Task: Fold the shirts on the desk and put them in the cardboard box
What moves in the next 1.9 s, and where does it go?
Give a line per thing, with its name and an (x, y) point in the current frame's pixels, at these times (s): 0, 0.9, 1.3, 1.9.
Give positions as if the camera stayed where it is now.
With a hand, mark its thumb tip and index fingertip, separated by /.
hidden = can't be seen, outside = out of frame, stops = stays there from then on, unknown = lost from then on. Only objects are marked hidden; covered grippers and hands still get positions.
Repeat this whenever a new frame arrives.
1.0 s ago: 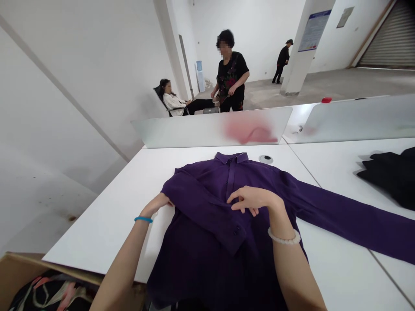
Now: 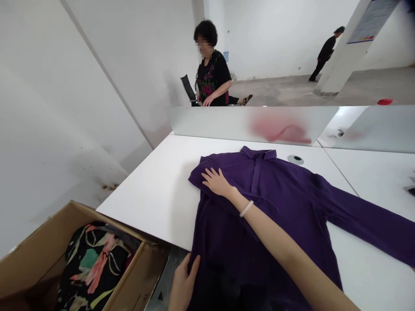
left hand: (201, 255)/(203, 258) (186, 226)/(191, 219) (211, 189)/(217, 185) (205, 176)/(203, 173)
right hand: (204, 183)/(203, 174) (205, 196)/(206, 179) (227, 179)/(223, 172) (217, 195)/(214, 185)

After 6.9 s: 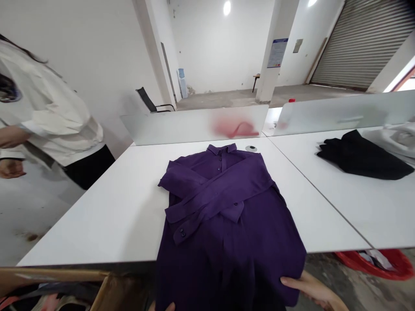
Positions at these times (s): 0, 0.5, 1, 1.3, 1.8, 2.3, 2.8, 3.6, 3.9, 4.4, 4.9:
purple button-up shirt: (227, 220) (227, 220) (228, 219) (224, 184) (219, 186) (220, 193) (226, 210) (227, 215) (240, 213) (221, 211) (201, 214)

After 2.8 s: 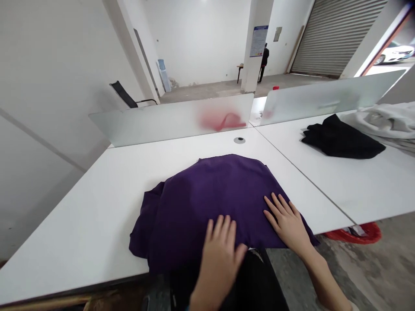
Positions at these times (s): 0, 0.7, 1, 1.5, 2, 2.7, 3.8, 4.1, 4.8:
purple button-up shirt: (217, 207) (218, 213) (232, 208) (209, 212) (189, 217) (198, 219) hidden hidden hidden
left hand: (240, 242)/(233, 219) (263, 263)/(262, 237) (284, 253)/(282, 232) (188, 239)/(198, 219) (157, 252)/(148, 240) (168, 206)/(160, 201) unknown

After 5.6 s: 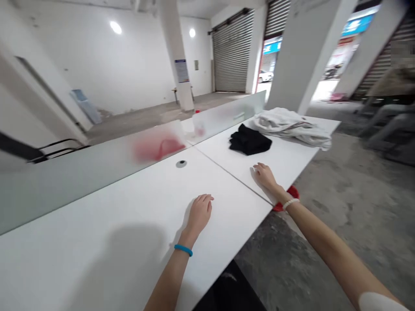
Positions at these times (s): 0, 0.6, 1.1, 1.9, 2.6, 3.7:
black jacket with gold buttons: (250, 141) (249, 141) (228, 162) (148, 228) (193, 216) (179, 237)
left hand: (207, 204)/(214, 201) (219, 201)/(225, 199) (204, 190)/(203, 185) (68, 255)/(54, 246) (141, 292)/(138, 272) outside/(157, 303)
right hand: (258, 172)/(253, 167) (246, 155)/(248, 152) (226, 179)/(227, 178) (156, 236)/(146, 222) (234, 193)/(235, 193) (198, 159)/(199, 151)

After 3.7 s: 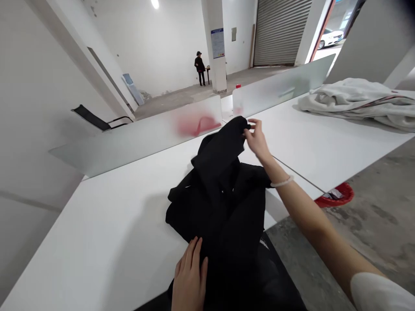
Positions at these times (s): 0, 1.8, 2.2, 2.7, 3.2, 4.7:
black jacket with gold buttons: (220, 199) (218, 216) (212, 204) (196, 184) (196, 186) (203, 180)
left hand: (204, 262)/(202, 241) (210, 273)/(217, 255) (193, 225)/(185, 210) (161, 195)/(164, 191) (164, 210)/(168, 214) (199, 213)/(200, 209)
right hand: (242, 132)/(244, 125) (261, 189)/(257, 180) (239, 205)/(230, 194) (217, 179)/(213, 174) (209, 176)/(206, 175) (195, 188)/(190, 183)

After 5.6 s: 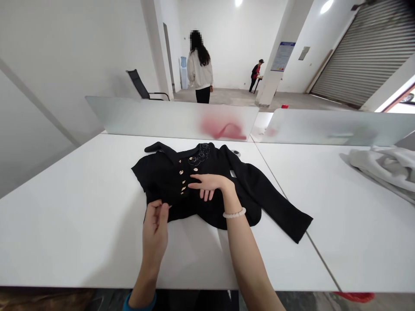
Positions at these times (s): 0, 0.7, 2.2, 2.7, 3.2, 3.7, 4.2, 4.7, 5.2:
black jacket with gold buttons: (196, 186) (196, 189) (192, 193) (192, 203) (182, 210) (183, 208) (183, 211) (167, 229) (172, 224)
left hand: (165, 206)/(166, 205) (187, 215)/(187, 201) (176, 202)/(176, 196) (168, 263)/(175, 253) (154, 281)/(157, 258) (148, 258)/(160, 241) (121, 276)/(134, 274) (93, 302)/(104, 283) (106, 303)/(116, 284)
right hand: (188, 186)/(191, 176) (187, 181)/(170, 184) (182, 176)/(166, 162) (201, 192)/(186, 203) (186, 203)/(182, 207) (222, 249)/(213, 220) (249, 221)/(257, 205) (212, 275)/(186, 264) (240, 232)/(239, 213)

